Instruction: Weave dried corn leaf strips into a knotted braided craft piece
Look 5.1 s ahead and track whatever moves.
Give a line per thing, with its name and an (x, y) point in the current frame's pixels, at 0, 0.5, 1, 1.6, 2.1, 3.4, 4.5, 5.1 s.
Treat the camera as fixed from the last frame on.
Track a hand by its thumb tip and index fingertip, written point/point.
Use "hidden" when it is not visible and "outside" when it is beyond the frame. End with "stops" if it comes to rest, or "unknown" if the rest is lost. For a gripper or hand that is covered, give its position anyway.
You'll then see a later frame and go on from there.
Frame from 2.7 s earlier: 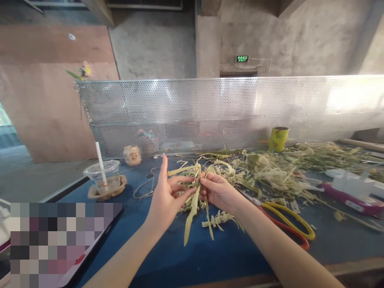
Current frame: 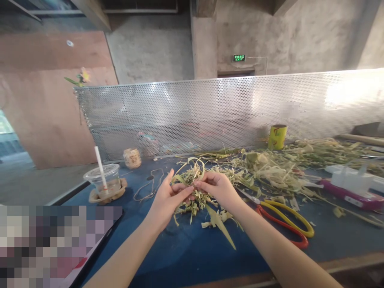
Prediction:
left hand: (194, 186)/(172, 170) (187, 181)/(164, 167) (190, 183)/(161, 162) (193, 191)/(163, 159) (196, 194)/(161, 163) (187, 184)/(165, 165) (186, 184)/(163, 164) (193, 190)/(168, 166)
right hand: (193, 182)/(198, 187) (194, 178)/(194, 184) (190, 184)/(197, 192) (190, 187)/(189, 188) (191, 184)/(196, 189) (195, 182)/(199, 186) (191, 195)/(184, 196) (193, 187)/(199, 188)

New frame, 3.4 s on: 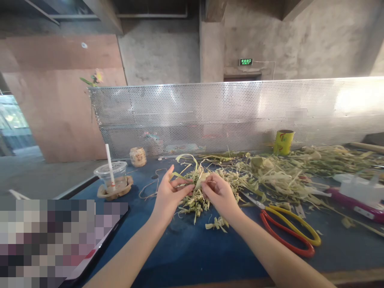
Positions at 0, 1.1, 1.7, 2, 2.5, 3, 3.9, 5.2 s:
left hand: (194, 184)/(172, 165) (193, 184)/(170, 163) (200, 190)/(175, 166) (195, 183)/(172, 168) (197, 186)/(172, 170) (194, 181)/(176, 169) (204, 194)/(181, 170) (194, 189)/(173, 173)
right hand: (201, 183)/(206, 187) (197, 195)/(190, 195) (198, 187)/(204, 189) (199, 186)/(208, 176) (201, 187)/(199, 183) (200, 189)/(195, 187) (204, 179)/(204, 168) (203, 192)/(204, 192)

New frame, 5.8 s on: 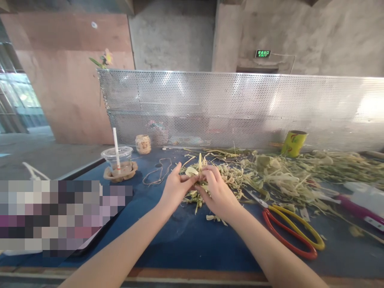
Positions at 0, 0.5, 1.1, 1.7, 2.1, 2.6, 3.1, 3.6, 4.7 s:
knotted corn leaf strips: (199, 178) (200, 176) (208, 177) (213, 174) (212, 176) (206, 175) (203, 177) (206, 179) (207, 181)
left hand: (201, 177)/(181, 162) (199, 175)/(183, 158) (199, 178)/(173, 147) (205, 185)/(187, 156) (208, 189)/(190, 160) (200, 174)/(180, 148) (202, 174)/(175, 149) (204, 182)/(192, 155) (210, 186)/(196, 161)
right hand: (201, 187)/(200, 182) (199, 180)/(199, 170) (202, 180)/(205, 171) (213, 168)/(215, 165) (212, 168)/(212, 167) (207, 171)/(203, 176) (201, 177)/(206, 179) (203, 179)/(208, 179) (207, 172)/(212, 178)

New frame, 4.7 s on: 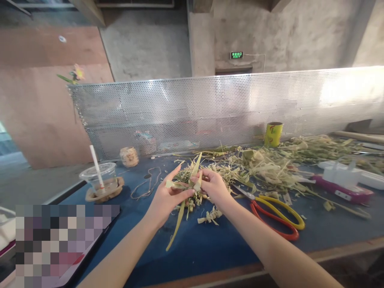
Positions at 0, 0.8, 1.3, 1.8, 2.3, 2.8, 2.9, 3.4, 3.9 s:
left hand: (195, 190)/(181, 166) (187, 181)/(165, 164) (190, 189)/(151, 166) (196, 194)/(153, 166) (185, 183)/(158, 157) (176, 175)/(156, 155) (179, 177)/(151, 154) (187, 179)/(180, 162) (190, 181)/(176, 165)
right hand: (191, 176)/(198, 181) (199, 166)/(204, 181) (186, 186)/(184, 180) (189, 178)/(195, 179) (188, 182)/(191, 182) (192, 173)/(192, 179) (191, 173)/(191, 180) (189, 179)/(192, 181) (189, 179)/(195, 183)

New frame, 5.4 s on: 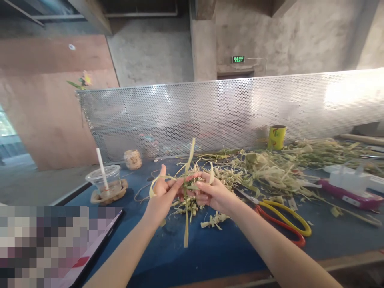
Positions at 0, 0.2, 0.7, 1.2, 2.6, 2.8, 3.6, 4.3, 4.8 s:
left hand: (184, 177)/(161, 165) (186, 178)/(162, 164) (188, 181)/(165, 162) (196, 197)/(165, 166) (190, 188)/(175, 171) (191, 189)/(174, 170) (183, 185)/(168, 167) (187, 188)/(175, 173) (186, 187)/(178, 177)
right hand: (197, 182)/(197, 179) (189, 192)/(188, 182) (185, 193)/(192, 195) (190, 189)/(195, 191) (190, 197)/(188, 196) (192, 189)/(192, 192) (197, 192)/(187, 189) (194, 194)/(193, 197) (199, 197)/(184, 195)

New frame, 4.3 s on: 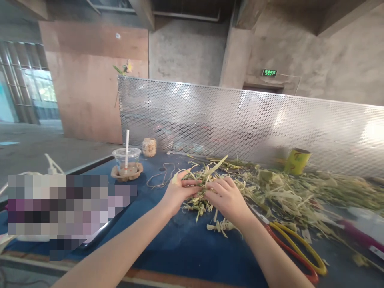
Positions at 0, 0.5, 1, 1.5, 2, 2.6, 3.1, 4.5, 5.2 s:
right hand: (207, 194)/(206, 197) (212, 198)/(199, 192) (208, 187)/(208, 192) (210, 190)/(206, 192) (207, 194)/(200, 186) (208, 192)/(204, 189) (208, 191)/(210, 189) (211, 194)/(206, 196) (207, 189)/(211, 189)

